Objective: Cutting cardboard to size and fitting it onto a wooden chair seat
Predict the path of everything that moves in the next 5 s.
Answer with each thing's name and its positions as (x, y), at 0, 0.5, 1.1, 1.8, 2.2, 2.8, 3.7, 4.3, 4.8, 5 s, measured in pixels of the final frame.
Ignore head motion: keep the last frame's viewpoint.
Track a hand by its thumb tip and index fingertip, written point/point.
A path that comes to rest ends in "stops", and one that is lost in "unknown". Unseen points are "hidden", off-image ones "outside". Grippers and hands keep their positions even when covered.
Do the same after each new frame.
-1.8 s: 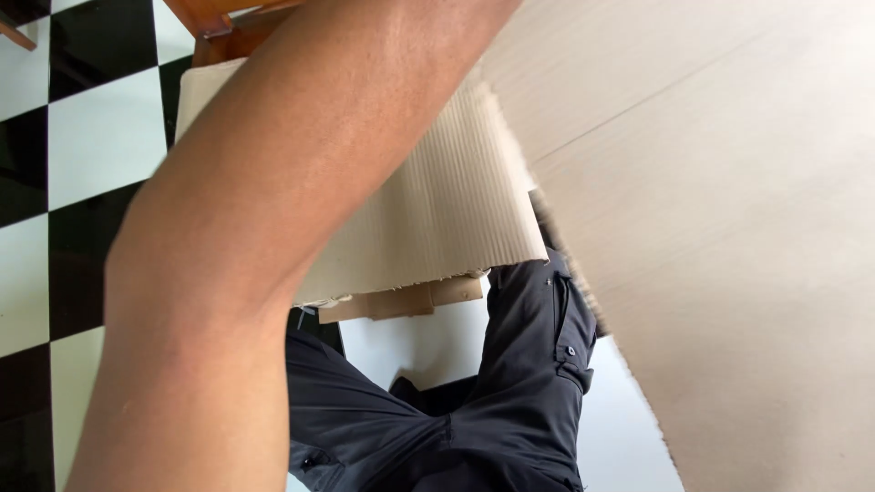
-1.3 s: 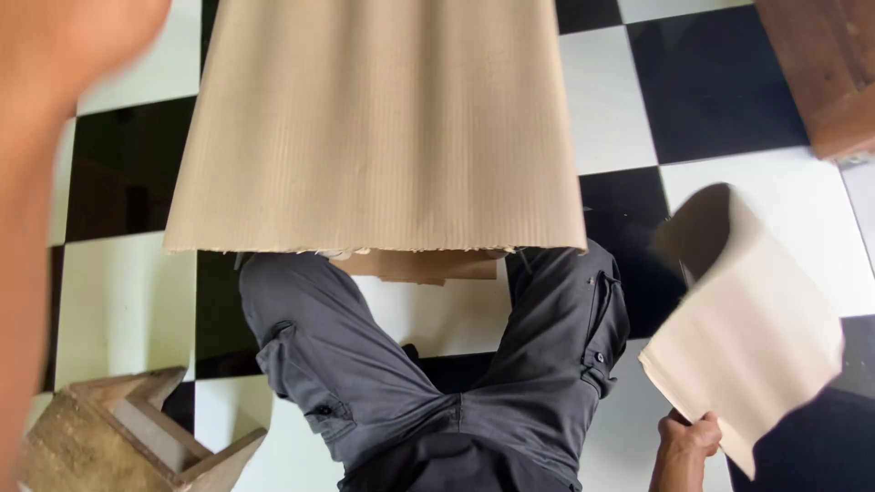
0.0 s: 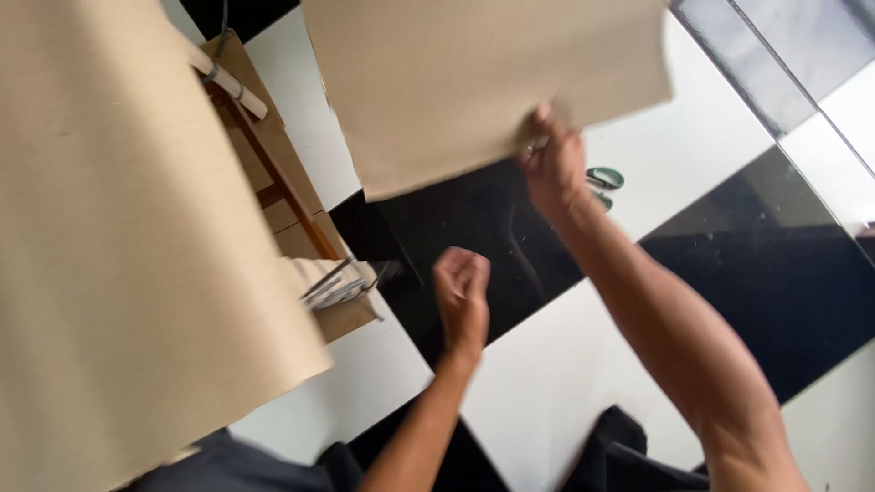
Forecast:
brown corrugated cardboard sheet: (492, 75) (443, 107) (416, 111) (425, 110) (424, 114) (437, 104) (424, 110) (428, 113) stops
dark-handled scissors: (595, 184) (595, 184) (569, 132) (535, 221) (518, 193) (531, 184) (518, 192) (520, 191) stops
left hand: (480, 258)/(458, 251) (432, 209)/(429, 214) (421, 170)/(413, 186) (411, 169)/(410, 176) (414, 179)/(413, 184) (451, 179)/(454, 185) (489, 166)/(484, 172) stops
right hand: (537, 100)/(542, 117) (510, 184)/(525, 201) (587, 154)/(596, 136) (533, 235)/(531, 245) (515, 206)/(518, 219) (523, 200)/(527, 212) (513, 205)/(518, 217) (515, 205)/(519, 218) stops

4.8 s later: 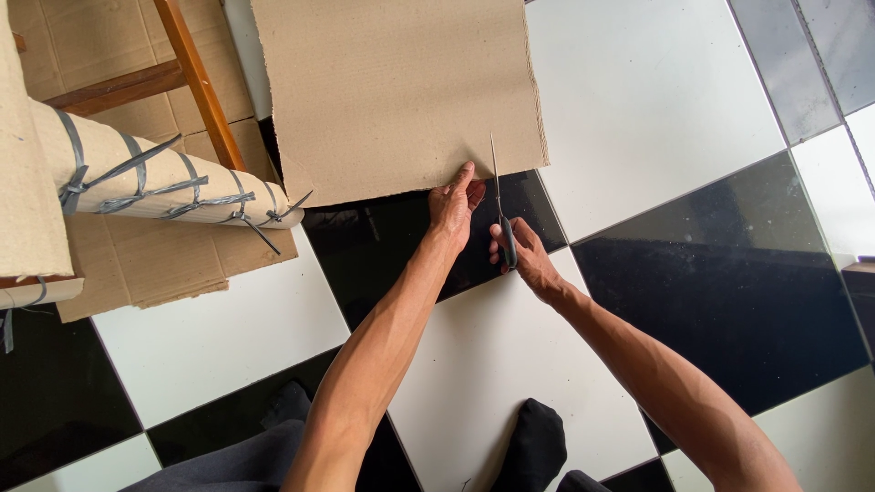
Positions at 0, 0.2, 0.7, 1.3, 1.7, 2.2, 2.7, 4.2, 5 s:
brown corrugated cardboard sheet: (401, 79) (406, 76) (407, 75) (407, 77) (423, 79) (433, 61) (416, 58) (395, 71) (400, 72)

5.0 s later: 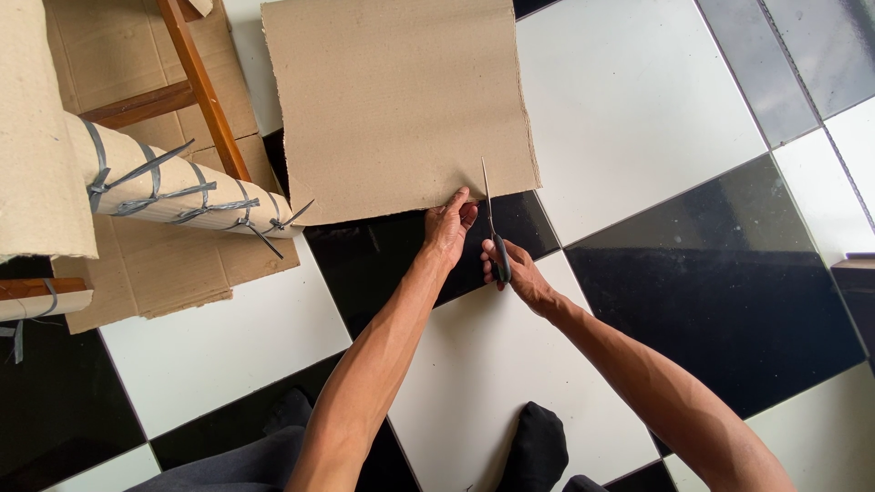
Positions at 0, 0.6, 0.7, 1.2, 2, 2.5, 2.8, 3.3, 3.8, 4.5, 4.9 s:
brown corrugated cardboard sheet: (401, 98) (402, 97) (402, 96) (412, 94) (409, 96) (410, 97) (410, 98) (409, 98) (412, 99) (419, 103) (428, 106)
left hand: (465, 191)/(459, 192) (467, 188)/(460, 191) (467, 189)/(461, 191) (468, 189)/(463, 196) (463, 189)/(455, 196) (463, 189)/(453, 199) (463, 191)/(455, 196) (464, 190)/(455, 196) (465, 190)/(456, 196) (472, 194)/(468, 200) (479, 200)/(477, 212)

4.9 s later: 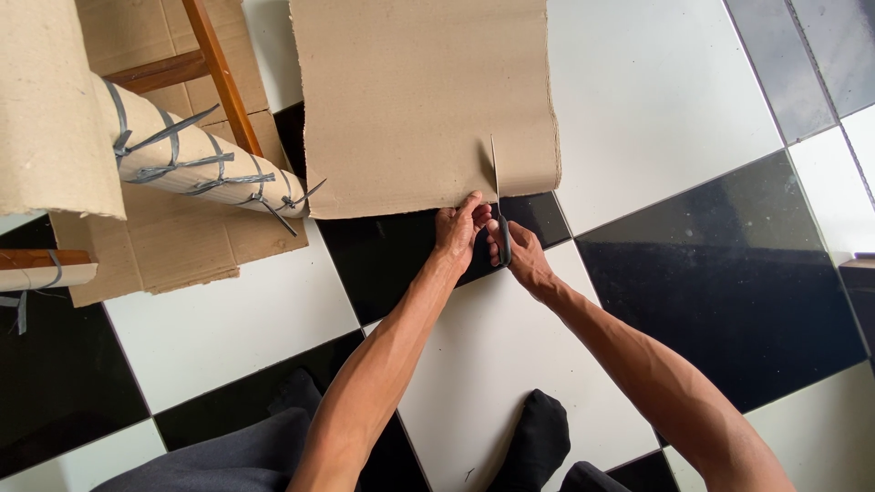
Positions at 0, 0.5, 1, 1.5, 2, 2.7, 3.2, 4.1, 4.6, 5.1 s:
brown corrugated cardboard sheet: (428, 96) (431, 93) (432, 93) (437, 103) (444, 105) (453, 106) (452, 111) (442, 128) (446, 136) (451, 143)
dark-handled scissors: (499, 205) (501, 195) (502, 187) (506, 168) (512, 156) (517, 147) (517, 141) (528, 121) (531, 114) (538, 103)
left hand: (479, 193)/(476, 204) (487, 191)/(487, 211) (487, 194)/(487, 207) (490, 202)/(492, 211) (498, 206)/(495, 211) (499, 210)/(494, 220) (496, 213)/(492, 226) (510, 231)/(506, 239) (512, 244)/(509, 249) (519, 249)/(514, 256)
right hand: (488, 220)/(487, 241) (484, 205)/(483, 229) (490, 198)/(486, 224) (499, 182)/(498, 209) (505, 172)/(514, 201) (502, 163)/(509, 193) (506, 156)/(516, 186) (517, 135)/(529, 167) (520, 127)/(533, 162) (527, 114)/(537, 151)

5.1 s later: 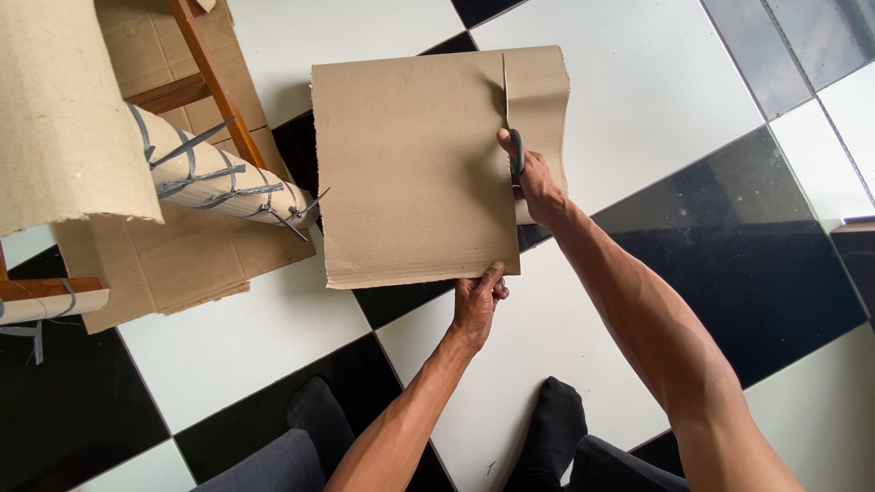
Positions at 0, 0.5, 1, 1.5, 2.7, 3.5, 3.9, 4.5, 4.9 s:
brown corrugated cardboard sheet: (432, 167) (413, 112) (427, 162) (421, 175) (418, 203) (418, 218) stops
dark-handled scissors: (510, 123) (527, 98) (513, 151) (515, 172) (505, 181) (501, 169) stops
left hand: (504, 261)/(499, 269) (500, 246)/(499, 262) (528, 290)/(522, 300) (330, 48)/(328, 102) (349, 159)/(323, 169) (352, 170)/(331, 179) (357, 171)/(335, 181) stops
right hand: (500, 134)/(515, 168) (502, 111)/(516, 134) (496, 160)/(511, 189) (508, 189)/(515, 214) (493, 195)/(508, 216) (487, 185)/(501, 208) (484, 182)/(497, 205) (485, 182)/(498, 206) (493, 179)/(506, 201)

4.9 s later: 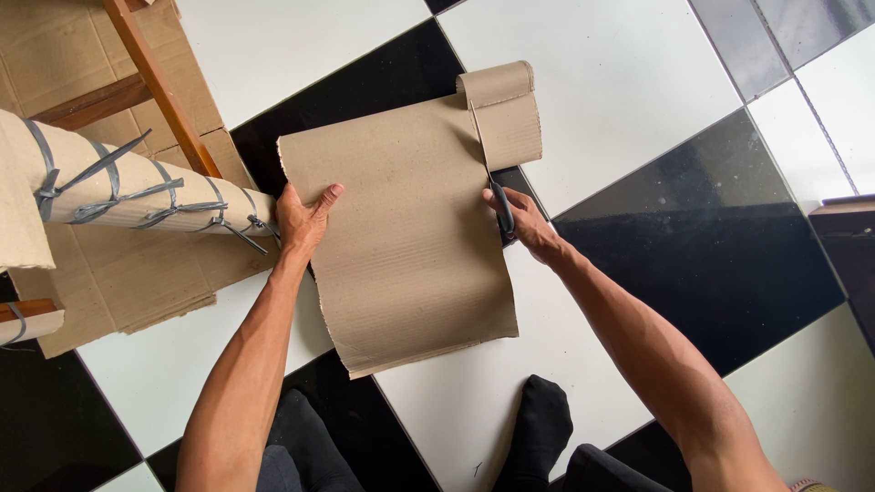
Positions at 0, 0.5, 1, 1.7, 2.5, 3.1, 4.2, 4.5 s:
brown corrugated cardboard sheet: (406, 230) (417, 248) (433, 248) (419, 238) (410, 230) stops
dark-handled scissors: (491, 175) (506, 207) (530, 231) (521, 239) (508, 212) (508, 204) (506, 194) (503, 189)
left hand: (338, 185)/(317, 192) (334, 195)/(330, 192) (305, 165)/(324, 174) (307, 175)/(288, 144) (289, 162)/(271, 149) (292, 167)/(281, 158) stops
right hand: (480, 189)/(494, 211) (486, 238)/(505, 245) (513, 270)/(529, 269) (508, 270)/(525, 273) (500, 235)/(519, 244) (502, 226)/(517, 231) (502, 214)/(515, 225) (503, 209)/(520, 228)

